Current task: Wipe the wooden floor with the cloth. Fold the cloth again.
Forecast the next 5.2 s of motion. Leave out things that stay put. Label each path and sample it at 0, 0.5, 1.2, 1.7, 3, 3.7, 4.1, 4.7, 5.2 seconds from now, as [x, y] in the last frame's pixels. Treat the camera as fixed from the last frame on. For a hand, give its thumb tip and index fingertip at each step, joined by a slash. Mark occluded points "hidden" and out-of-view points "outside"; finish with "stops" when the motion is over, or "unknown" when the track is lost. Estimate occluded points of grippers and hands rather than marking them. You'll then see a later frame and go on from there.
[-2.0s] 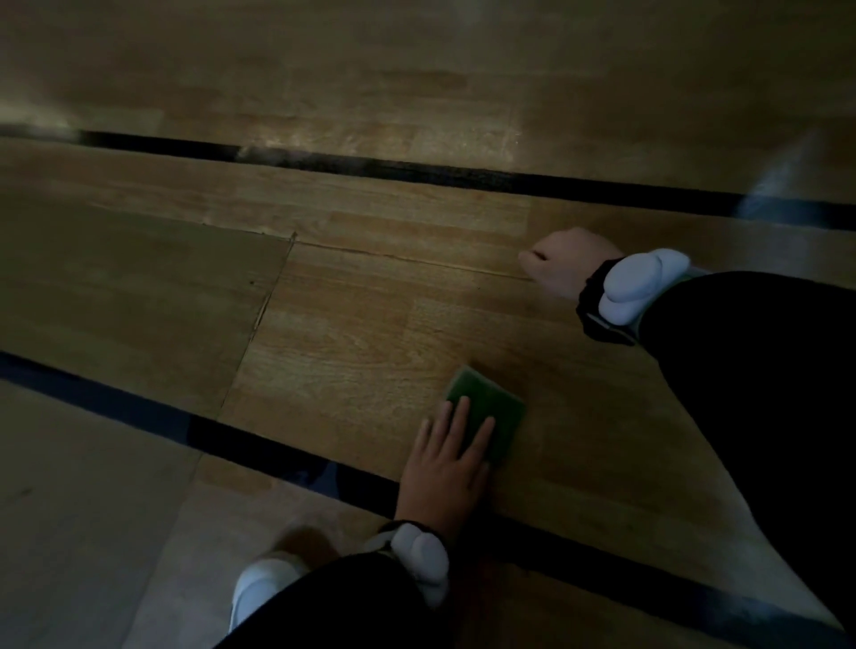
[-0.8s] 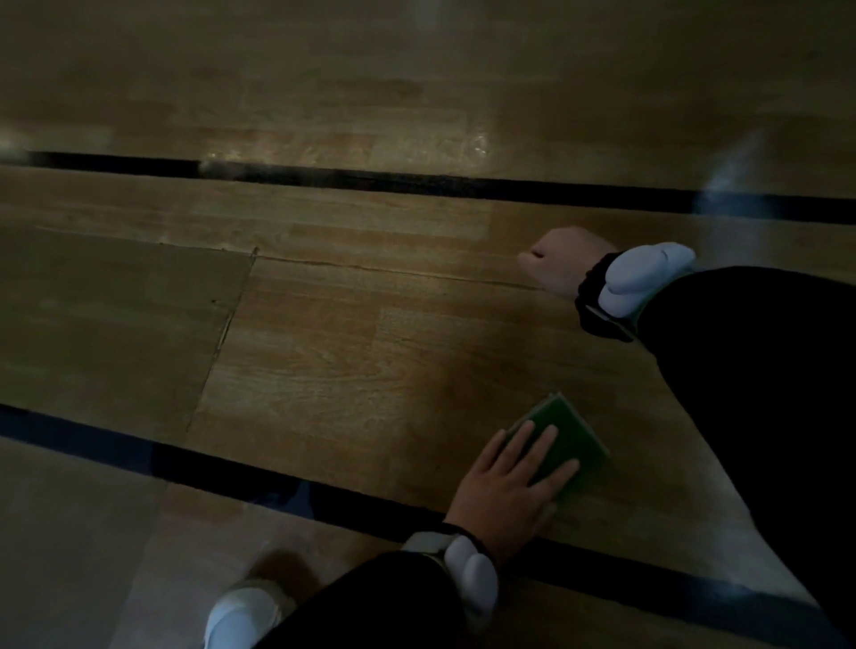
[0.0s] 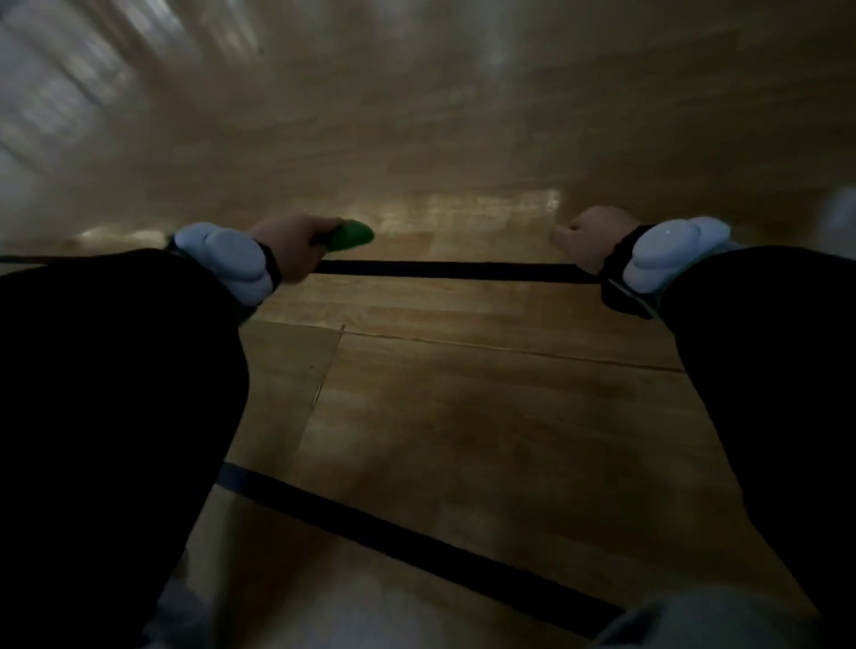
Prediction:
green folded cloth: [344, 236] [316, 233] [305, 213] [267, 171] [229, 118] [251, 126] [262, 142] [248, 159] [247, 170]
left hand: [325, 239]/[344, 212] [294, 231]/[318, 211] [288, 211]/[311, 195] [248, 172]/[275, 151] [212, 109]/[220, 107] [220, 116]/[232, 124] [241, 133]/[244, 121] [243, 144]/[235, 144] [243, 154]/[237, 150]
right hand: [557, 227]/[587, 246] [444, 222]/[453, 244] [327, 186]/[315, 203] [287, 125]/[282, 139] [249, 106]/[264, 100] [252, 111]/[275, 112] [262, 126]/[272, 108] [248, 143]/[235, 140] [262, 157]/[247, 138]

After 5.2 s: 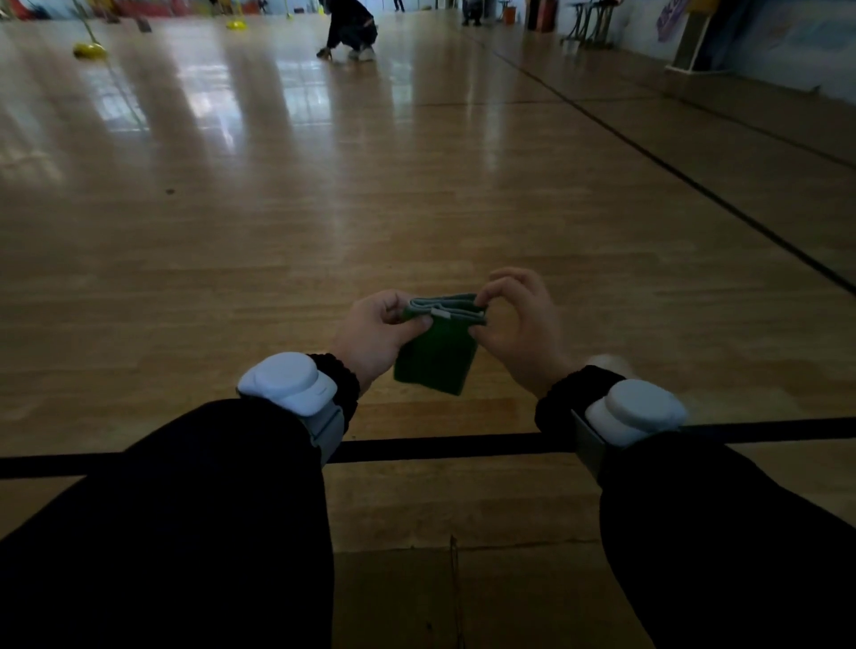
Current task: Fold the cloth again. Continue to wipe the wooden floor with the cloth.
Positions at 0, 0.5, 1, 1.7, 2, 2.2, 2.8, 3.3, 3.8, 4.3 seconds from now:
green folded cloth: [440, 343] [447, 358] [468, 401] [477, 421] [477, 418] [480, 406] [503, 372] [419, 384] [508, 372] [410, 388]
left hand: [426, 322]/[428, 317] [438, 332]/[425, 335] [463, 396]/[437, 383] [426, 460]/[420, 418] [392, 482]/[405, 415] [384, 468]/[408, 411] [375, 460]/[397, 403] [375, 460]/[396, 402] [376, 461]/[396, 403] [363, 460]/[365, 392]
right hand: [469, 329]/[475, 308] [472, 330]/[496, 341] [482, 375]/[497, 366] [456, 438]/[458, 409] [448, 429]/[462, 401] [459, 414]/[464, 389] [478, 380]/[488, 360] [409, 397]/[401, 376] [488, 379]/[494, 362] [394, 405]/[390, 380]

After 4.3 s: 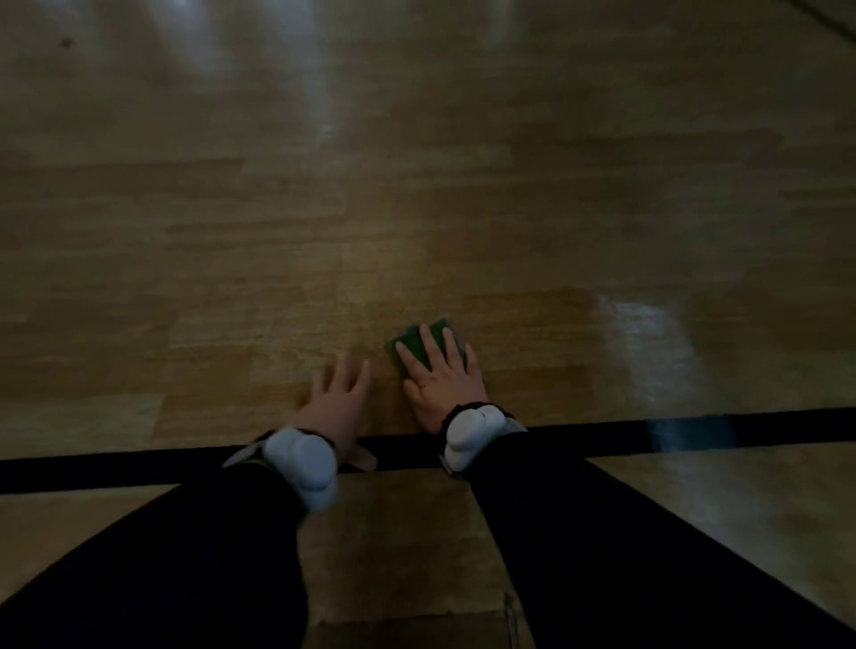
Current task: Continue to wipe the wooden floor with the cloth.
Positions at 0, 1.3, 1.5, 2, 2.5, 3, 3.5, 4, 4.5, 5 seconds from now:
green folded cloth: [429, 351] [400, 402] [511, 379] [451, 445] [506, 464] [508, 499] outside [458, 564] outside [372, 539]
left hand: [366, 463]/[363, 358] [304, 469]/[315, 375] [304, 468]/[317, 379] [296, 469]/[317, 396] [318, 520]/[335, 442] [308, 590]/[322, 499] [349, 614]/[367, 521] outside/[287, 606] outside/[254, 638] outside
right hand: [407, 377]/[399, 338] [386, 429]/[372, 389] [493, 393]/[491, 355] [427, 482]/[416, 432] [492, 497]/[470, 448] [493, 549]/[468, 489] outside [445, 621]/[414, 555] outside [362, 585]/[328, 537]

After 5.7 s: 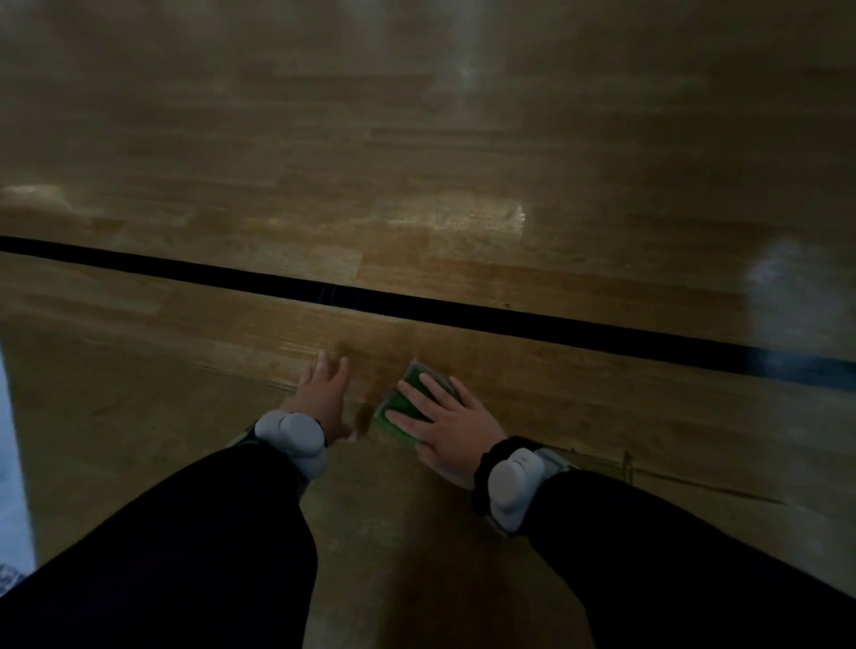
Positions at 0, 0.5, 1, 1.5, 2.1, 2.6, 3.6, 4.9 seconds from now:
green folded cloth: [417, 404] [426, 348] [441, 300] [378, 370] [494, 356] [450, 506] [433, 459] [358, 416]
left hand: [353, 430]/[344, 353] [346, 407]/[350, 318] [343, 389]/[354, 301] [338, 387]/[350, 301] [327, 406]/[354, 347] [338, 430]/[365, 364] [250, 525]/[267, 460] [200, 572]/[215, 500]
right hand: [412, 436]/[386, 402] [413, 373]/[393, 345] [416, 325]/[405, 295] [370, 404]/[349, 369] [485, 388]/[464, 352] [455, 560]/[410, 519] [422, 508]/[396, 457] [347, 453]/[327, 414]

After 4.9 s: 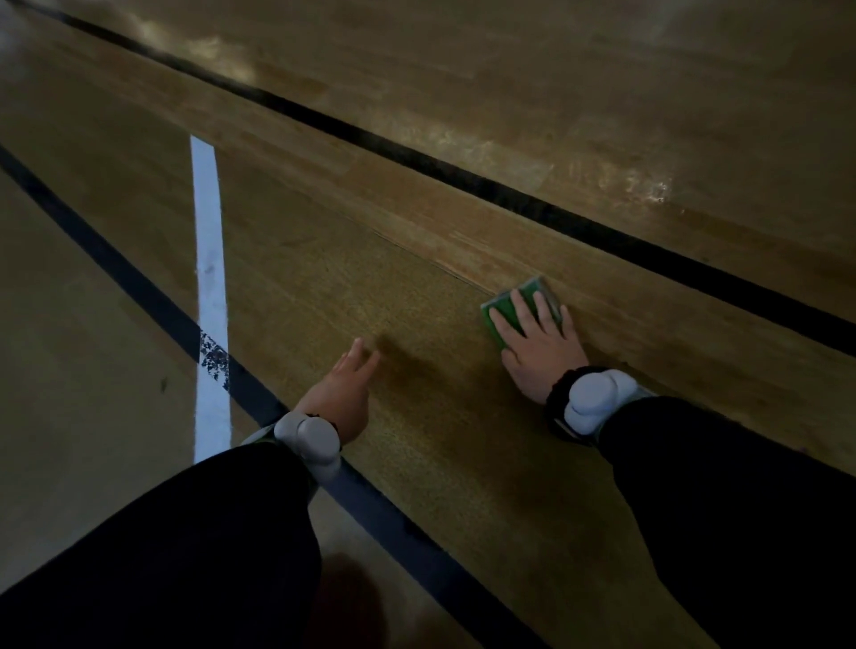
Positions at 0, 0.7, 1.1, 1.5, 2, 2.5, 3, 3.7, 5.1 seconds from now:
green folded cloth: [522, 314] [372, 491] [470, 334] [625, 87] outside outside outside outside [463, 130]
left hand: [358, 391]/[377, 341] [361, 379]/[382, 333] [364, 300]/[391, 256] [466, 45]/outside outside outside outside outside [349, 125]/[373, 105]
right hand: [503, 342]/[491, 304] [383, 516]/[351, 498] unknown

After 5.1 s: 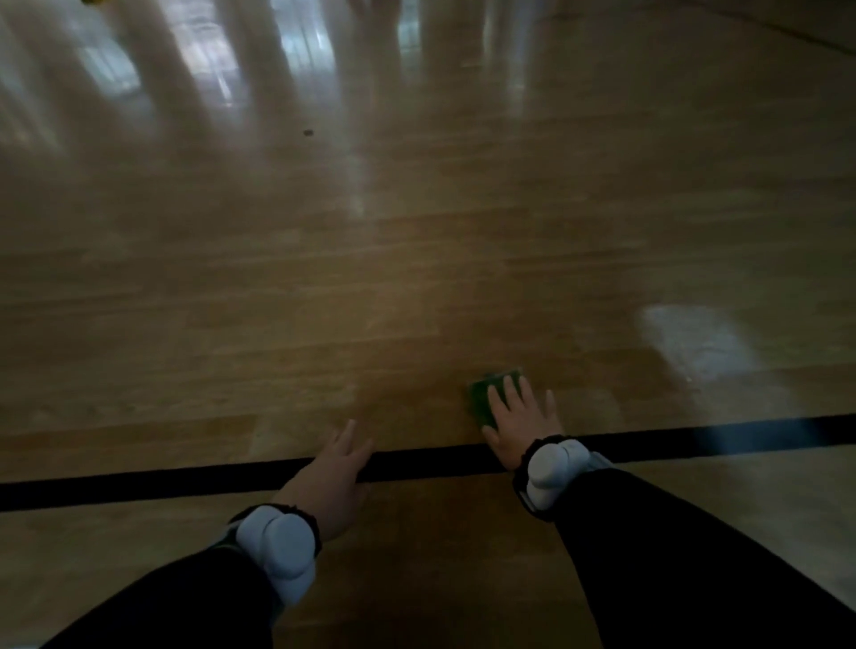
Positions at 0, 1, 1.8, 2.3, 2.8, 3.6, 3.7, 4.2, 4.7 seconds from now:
green folded cloth: [499, 400] [467, 381] [465, 397] [410, 447] [391, 448] [498, 520] [478, 519] [314, 522] [438, 552]
left hand: [370, 477]/[378, 428] [348, 515]/[366, 435] [351, 513]/[334, 425] [366, 501]/[364, 426] [404, 473]/[407, 433] [527, 567]/[516, 506] [507, 558]/[493, 504] [347, 532]/[329, 490] [457, 590]/[466, 524]
right hand: [485, 422]/[489, 382] [447, 400]/[453, 366] [456, 416]/[453, 384] [402, 480]/[395, 440] [512, 444]/[509, 408] [515, 430]/[515, 391] [511, 433]/[510, 391] [518, 431]/[519, 388] [497, 440]/[497, 394]

